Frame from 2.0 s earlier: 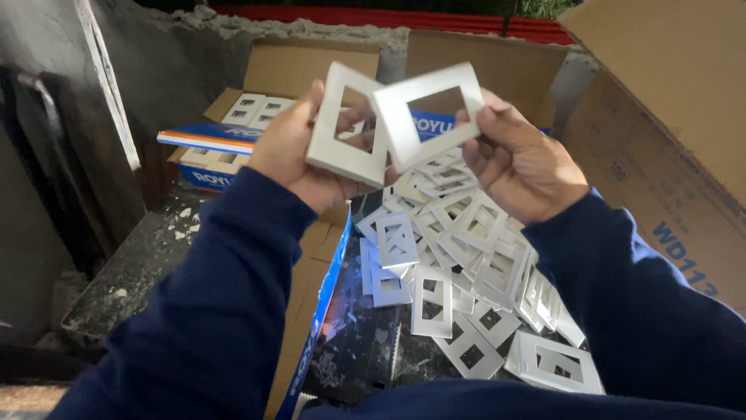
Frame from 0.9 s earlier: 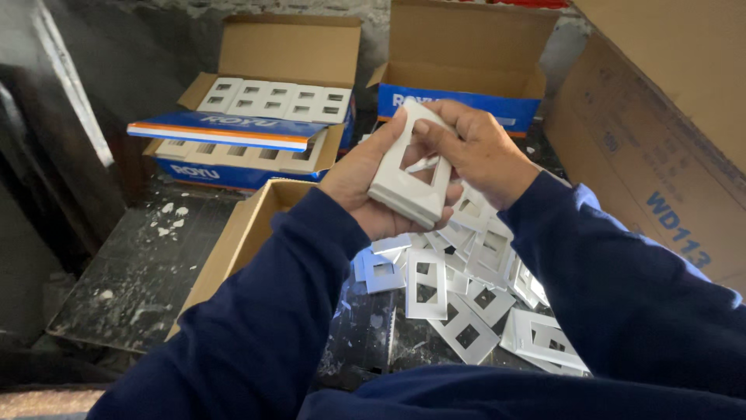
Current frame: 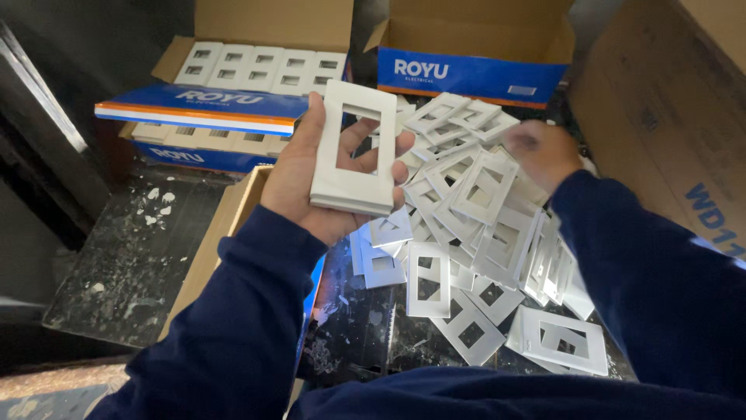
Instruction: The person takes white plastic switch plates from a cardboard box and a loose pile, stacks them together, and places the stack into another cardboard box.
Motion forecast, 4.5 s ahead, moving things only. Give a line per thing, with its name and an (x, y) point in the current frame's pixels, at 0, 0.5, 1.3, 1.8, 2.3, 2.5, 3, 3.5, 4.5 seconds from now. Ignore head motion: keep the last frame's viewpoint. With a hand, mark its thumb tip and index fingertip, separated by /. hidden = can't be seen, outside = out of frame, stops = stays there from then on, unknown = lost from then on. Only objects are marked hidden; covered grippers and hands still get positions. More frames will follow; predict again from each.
stack of white switch plates: (356, 148) (390, 151) (400, 156) (358, 140) (376, 139) (393, 174) (398, 158) (383, 192) (486, 250)
white switch plate: hidden hidden hidden (487, 87) (440, 74) (413, 109) (403, 148) hidden hidden
left hand: (306, 89)/(390, 111) (344, 97)/(418, 122) (357, 97)/(433, 114) (308, 88)/(384, 104) (327, 64)/(409, 86) (359, 74)/(452, 121) (347, 98)/(437, 130) (336, 130)/(410, 159) (460, 200)/(518, 217)
right hand: (514, 146)/(512, 138) (449, 161)/(432, 127) (453, 197)/(449, 176) (553, 76)/(531, 77) (510, 68)/(481, 65) (477, 61)/(451, 69) (431, 104)/(420, 98) (402, 161)/(411, 134) (513, 215)/(489, 190)

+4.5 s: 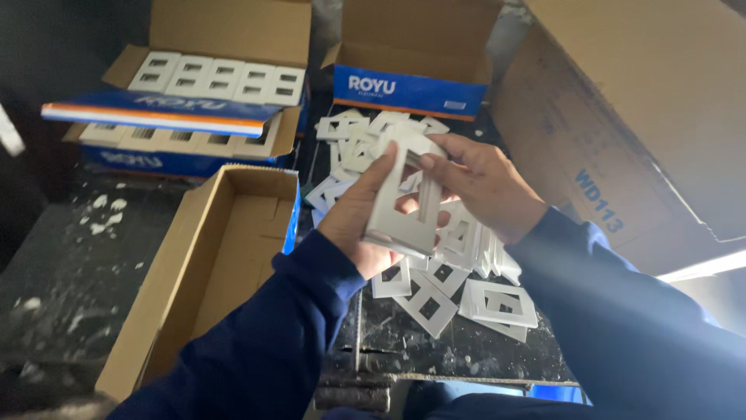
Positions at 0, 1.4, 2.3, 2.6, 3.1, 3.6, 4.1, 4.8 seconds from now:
stack of white switch plates: (408, 192) (367, 154) (364, 163) (325, 175) (301, 202) (311, 203) (336, 179) (362, 192)
white switch plate: hidden hidden hidden hidden hidden hidden (406, 172) (388, 165)
left hand: (384, 146)/(429, 166) (350, 113)/(384, 133) (359, 145)/(380, 152) (319, 155)/(335, 167) (285, 179)/(310, 188) (299, 176)/(328, 184) (327, 153)/(342, 170) (346, 133)/(388, 157)
right hand: (424, 161)/(409, 152) (394, 133)/(386, 134) (391, 140)/(379, 152) (397, 132)/(388, 138) (377, 199)/(368, 177) (390, 248)/(376, 233) (434, 170)/(429, 169) (424, 120)/(404, 122)

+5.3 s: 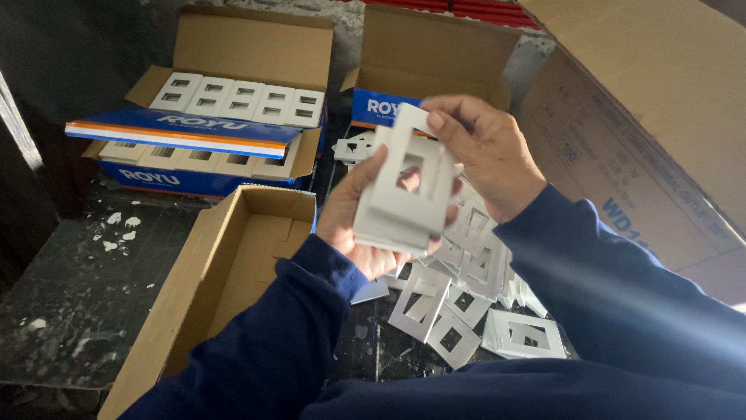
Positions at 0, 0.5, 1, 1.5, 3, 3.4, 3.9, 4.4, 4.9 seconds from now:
stack of white switch plates: (402, 198) (356, 159) (361, 140) (338, 135) (388, 208) (373, 208) (341, 183) (339, 150) (323, 210)
white switch plate: (416, 168) (367, 127) (391, 114) (518, 124) (393, 192) (375, 205) hidden hidden hidden
left hand: (373, 142)/(440, 156) (323, 115)/(389, 116) (364, 117)/(399, 112) (288, 75)/(364, 94) (343, 155)/(414, 176) (325, 161)/(395, 181) (320, 152)/(360, 149) (341, 150)/(366, 146) (299, 182)/(345, 185)
right hand: (439, 115)/(426, 112) (461, 153)/(445, 153) (434, 123)/(415, 133) (491, 102)/(481, 111) (411, 133)/(390, 156) (378, 169)/(365, 154) (359, 274)/(348, 117) (359, 258)/(374, 61) (424, 174)/(422, 166)

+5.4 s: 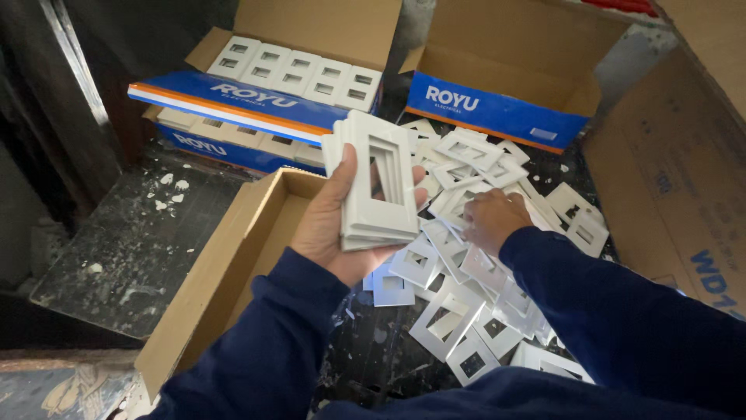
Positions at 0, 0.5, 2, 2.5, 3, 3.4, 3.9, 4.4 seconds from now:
stack of white switch plates: (375, 181) (355, 178) (383, 180) (404, 170) (397, 157) (412, 173) (422, 184) (412, 182)
white switch plate: hidden (476, 125) (406, 140) (451, 174) (482, 171) (444, 172) hidden hidden
left hand: (339, 149)/(395, 156) (303, 131)/(382, 143) (352, 139)/(406, 129) (423, 153)/(451, 151) (441, 168)/(441, 141) (391, 173)/(422, 121) (366, 176)/(426, 145) (340, 177)/(410, 132)
right hand: (464, 235)/(470, 220) (545, 116)/(527, 122) (405, 148)/(440, 73) (467, 113)/(425, 122) (479, 140)/(470, 129) (420, 131)/(435, 102) (414, 158)/(435, 111) (392, 177)/(422, 119)

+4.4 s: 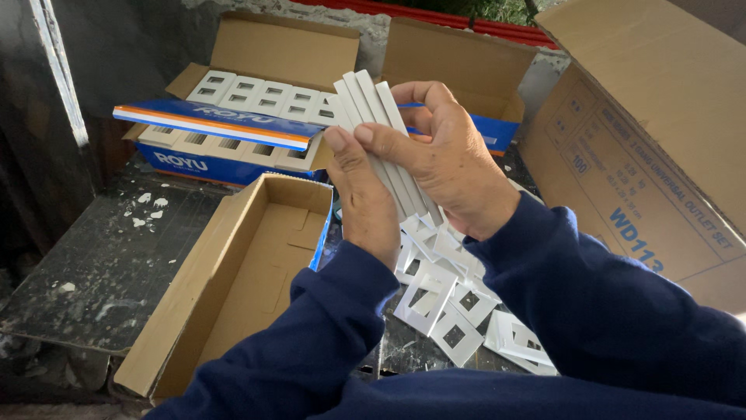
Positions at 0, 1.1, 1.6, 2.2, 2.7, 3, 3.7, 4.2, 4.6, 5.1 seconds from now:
stack of white switch plates: (382, 146) (315, 190) (270, 186) (282, 219) (283, 226) (286, 224) (300, 235) (297, 229) (299, 234) (296, 218)
left hand: (332, 136)/(378, 120) (247, 196)/(307, 175) (222, 206)/(250, 206) (265, 234)/(272, 242) (285, 235)/(280, 247) (291, 233)/(292, 242) (303, 270)/(293, 257) (314, 251)/(306, 247) (311, 264)/(302, 258) (321, 210)/(302, 201)
right hand: (369, 131)/(385, 104) (280, 183)/(294, 136) (251, 199)/(273, 147) (273, 229)/(279, 192) (284, 232)/(273, 194) (290, 208)/(292, 195) (327, 196)/(321, 188) (326, 193)/(319, 190) (328, 198)/(326, 188) (457, 194)/(451, 189)

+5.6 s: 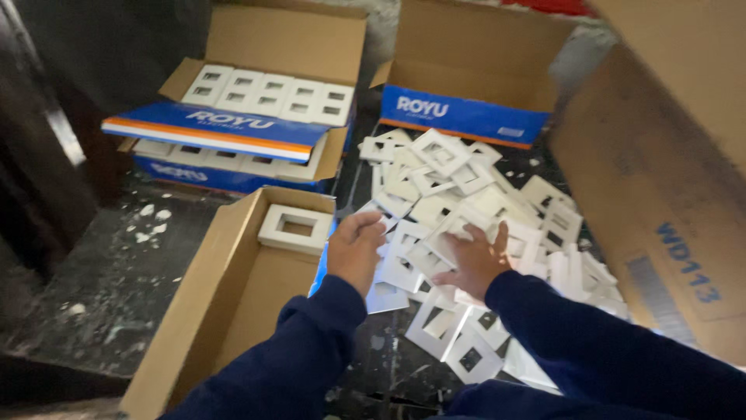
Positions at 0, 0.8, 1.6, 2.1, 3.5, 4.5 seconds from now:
white switch plate: (452, 243) (436, 261) (397, 237) (352, 156) (362, 197) (367, 229)
white switch plate: hidden hidden hidden (475, 199) (366, 200) (371, 228)
left hand: (380, 227)/(381, 217) (436, 261)/(453, 262) (350, 214)/(415, 210) (285, 127)/(384, 115) (379, 217)/(381, 161) (362, 204)/(383, 203)
right hand: (437, 279)/(444, 234) (464, 219)/(450, 231) (457, 306)/(468, 286) (510, 215)/(512, 222) (429, 229)/(429, 257) (505, 277)/(510, 263)

